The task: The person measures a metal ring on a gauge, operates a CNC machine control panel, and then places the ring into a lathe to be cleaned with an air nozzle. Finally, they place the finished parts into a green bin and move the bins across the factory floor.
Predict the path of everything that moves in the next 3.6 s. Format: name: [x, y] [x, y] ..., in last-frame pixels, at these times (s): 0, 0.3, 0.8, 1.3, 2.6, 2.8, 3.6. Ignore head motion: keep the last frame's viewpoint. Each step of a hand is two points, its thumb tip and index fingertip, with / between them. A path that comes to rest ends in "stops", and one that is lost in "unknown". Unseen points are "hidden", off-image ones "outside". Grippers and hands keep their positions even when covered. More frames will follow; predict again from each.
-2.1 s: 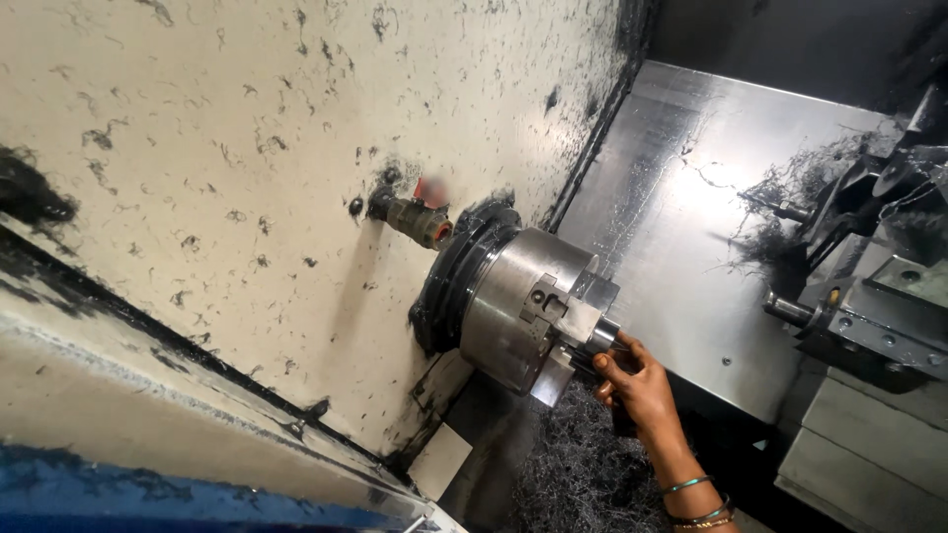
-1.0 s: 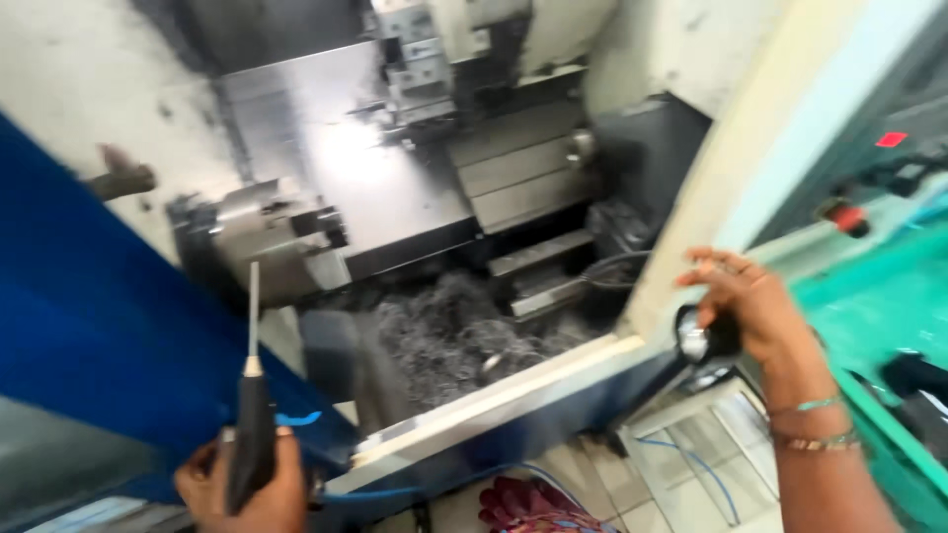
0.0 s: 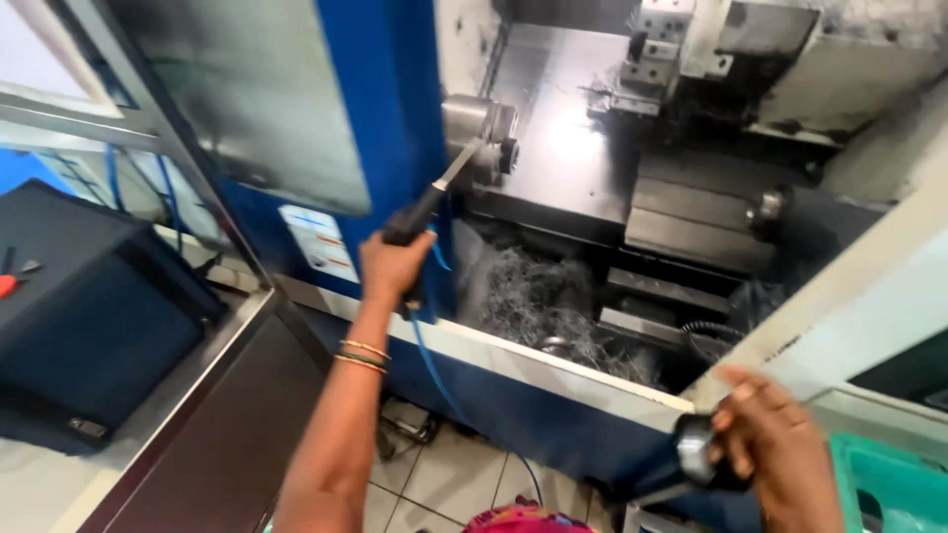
black air gun with blue hose: [415, 218] [549, 275] [406, 346] [401, 326] [593, 401] [586, 402] [559, 405]
blue sliding machine door with window: [281, 133] [394, 132] [524, 155] stops
dark metal ring: [708, 452] [620, 477] [426, 396] [392, 417] [392, 341] [390, 340] [383, 346]
left hand: [433, 234]/[410, 227] [561, 300]/[539, 282] [411, 379]/[431, 371] [434, 380]/[419, 336] [432, 314]/[444, 297] [426, 309]/[438, 298] [428, 316]/[432, 308]
right hand: [746, 392]/[729, 377] [633, 445]/[616, 435] [476, 387]/[464, 391] [452, 394]/[444, 381] [617, 449]/[631, 422] unknown

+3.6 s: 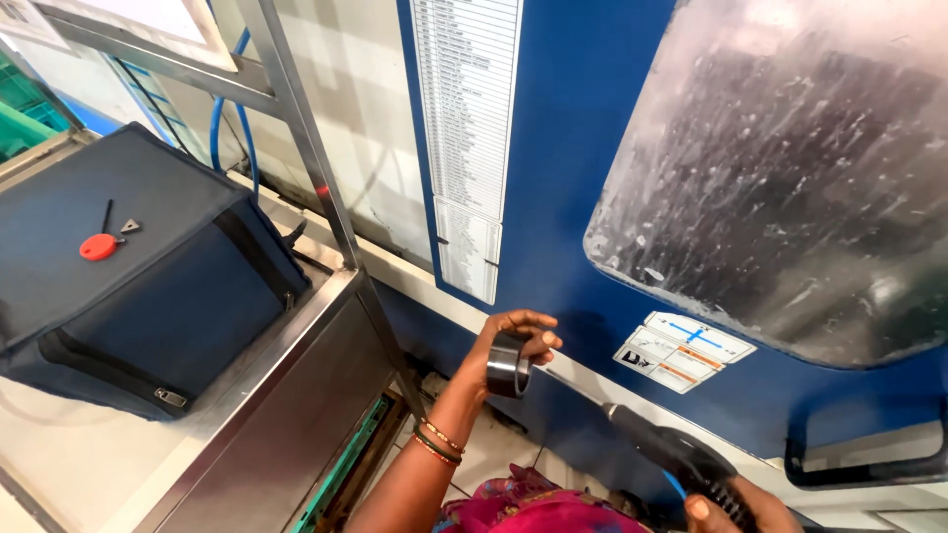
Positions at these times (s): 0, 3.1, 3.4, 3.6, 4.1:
black air gun with blue hose: [670, 449] hidden outside outside [530, 485]
dark metal ring: [508, 364] [55, 424] outside outside hidden
left hand: [554, 334]/[554, 324] [100, 432]/[72, 411] [95, 482]/[106, 459] outside [534, 529]/[536, 504]

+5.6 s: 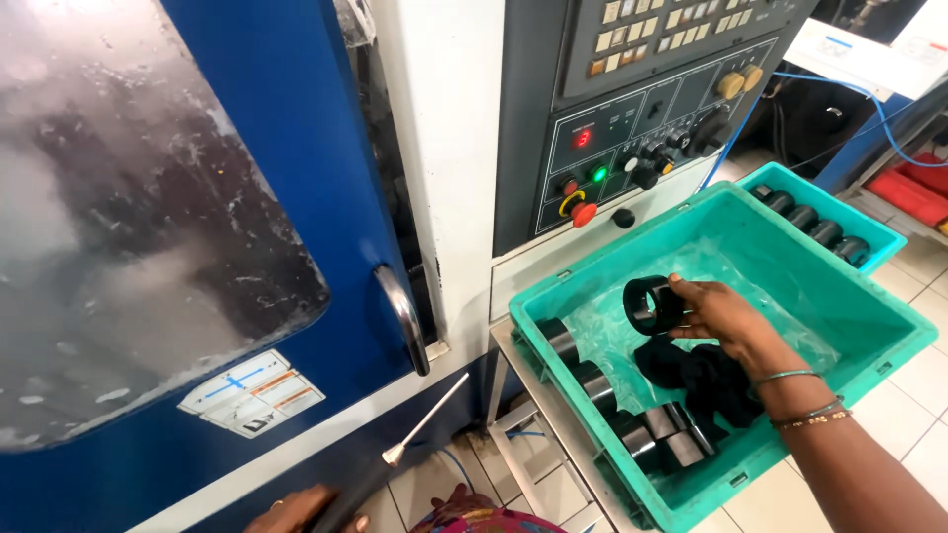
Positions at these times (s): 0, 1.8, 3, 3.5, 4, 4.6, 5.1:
black air gun with blue hose: [353, 496] [429, 313] stops
left hand: [369, 516]/[349, 498] [445, 337]/[421, 310] [446, 338]/[420, 313] [446, 340]/[424, 315] [446, 339]/[425, 317] [447, 341]/[426, 320] [446, 343]/[429, 324]
right hand: [675, 279]/[666, 296] [657, 294]/[672, 256] [633, 315]/[648, 274] stops

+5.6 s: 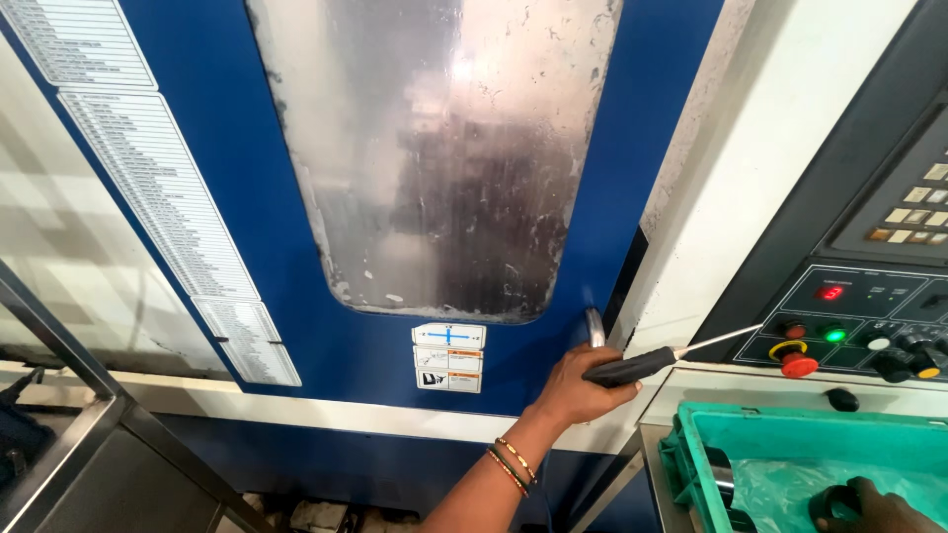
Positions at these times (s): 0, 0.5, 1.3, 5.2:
black air gun with blue hose: [630, 367] [632, 368] [633, 368] [359, 346]
blue sliding machine door with window: [432, 195] [432, 195] [432, 195] [146, 195]
left hand: [638, 388]/[621, 363] [638, 391]/[622, 371] [639, 390]/[622, 370] [375, 357]/[358, 347]

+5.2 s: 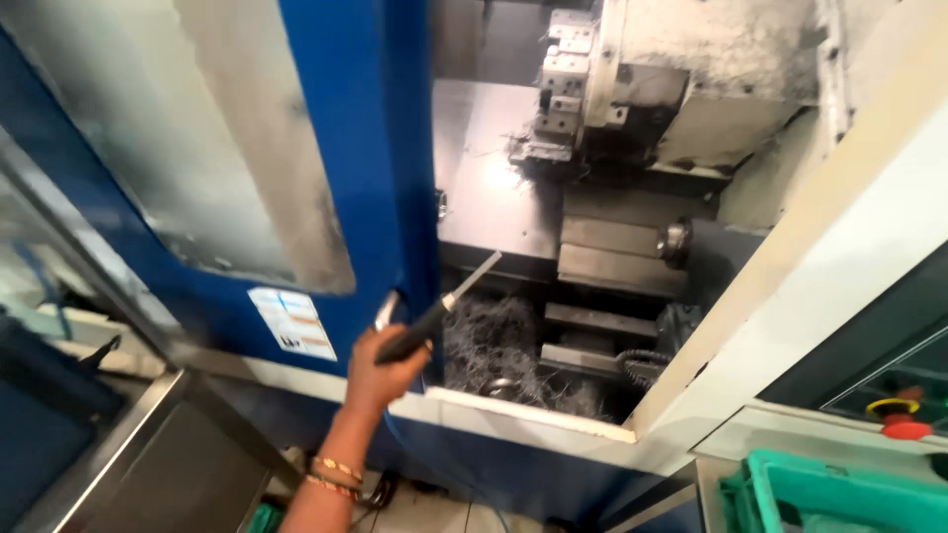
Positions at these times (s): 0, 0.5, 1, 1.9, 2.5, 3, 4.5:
black air gun with blue hose: [413, 333] [307, 314] [163, 333] [359, 356] [412, 362] hidden [431, 231]
blue sliding machine door with window: [222, 170] [123, 156] [145, 177] stops
dark metal ring: hidden [440, 208] [440, 208] [440, 208] [440, 208] [443, 210] [500, 289]
dark metal ring: hidden hidden [572, 355] [499, 205] [470, 172] [465, 172] [521, 247]
left hand: [428, 345]/[412, 334] [331, 327]/[316, 311] [174, 352]/[205, 317] unknown

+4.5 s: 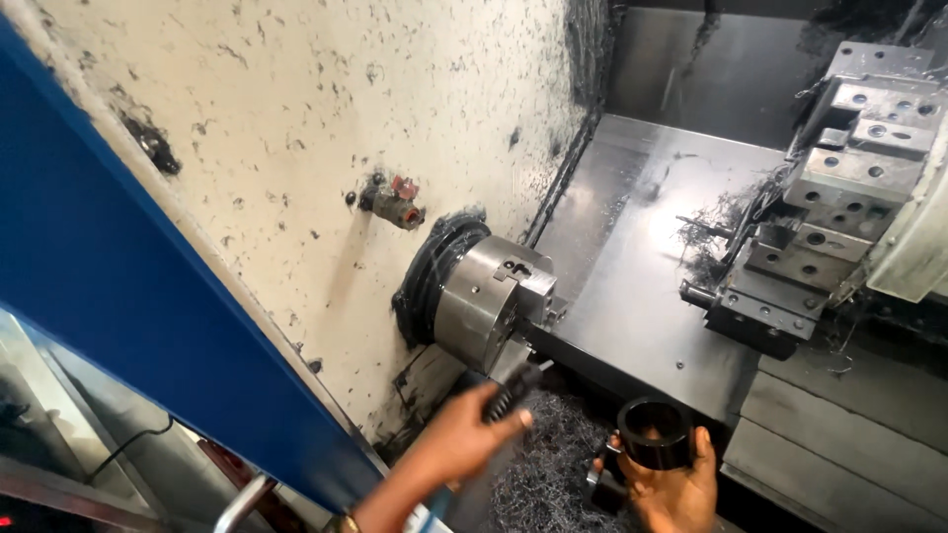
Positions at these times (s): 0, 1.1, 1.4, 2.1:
black air gun with blue hose: [508, 395] [524, 426] [524, 428] [481, 428]
left hand: [530, 422]/[511, 405] [502, 483]/[500, 446] [500, 487]/[497, 451] [500, 462]/[478, 444]

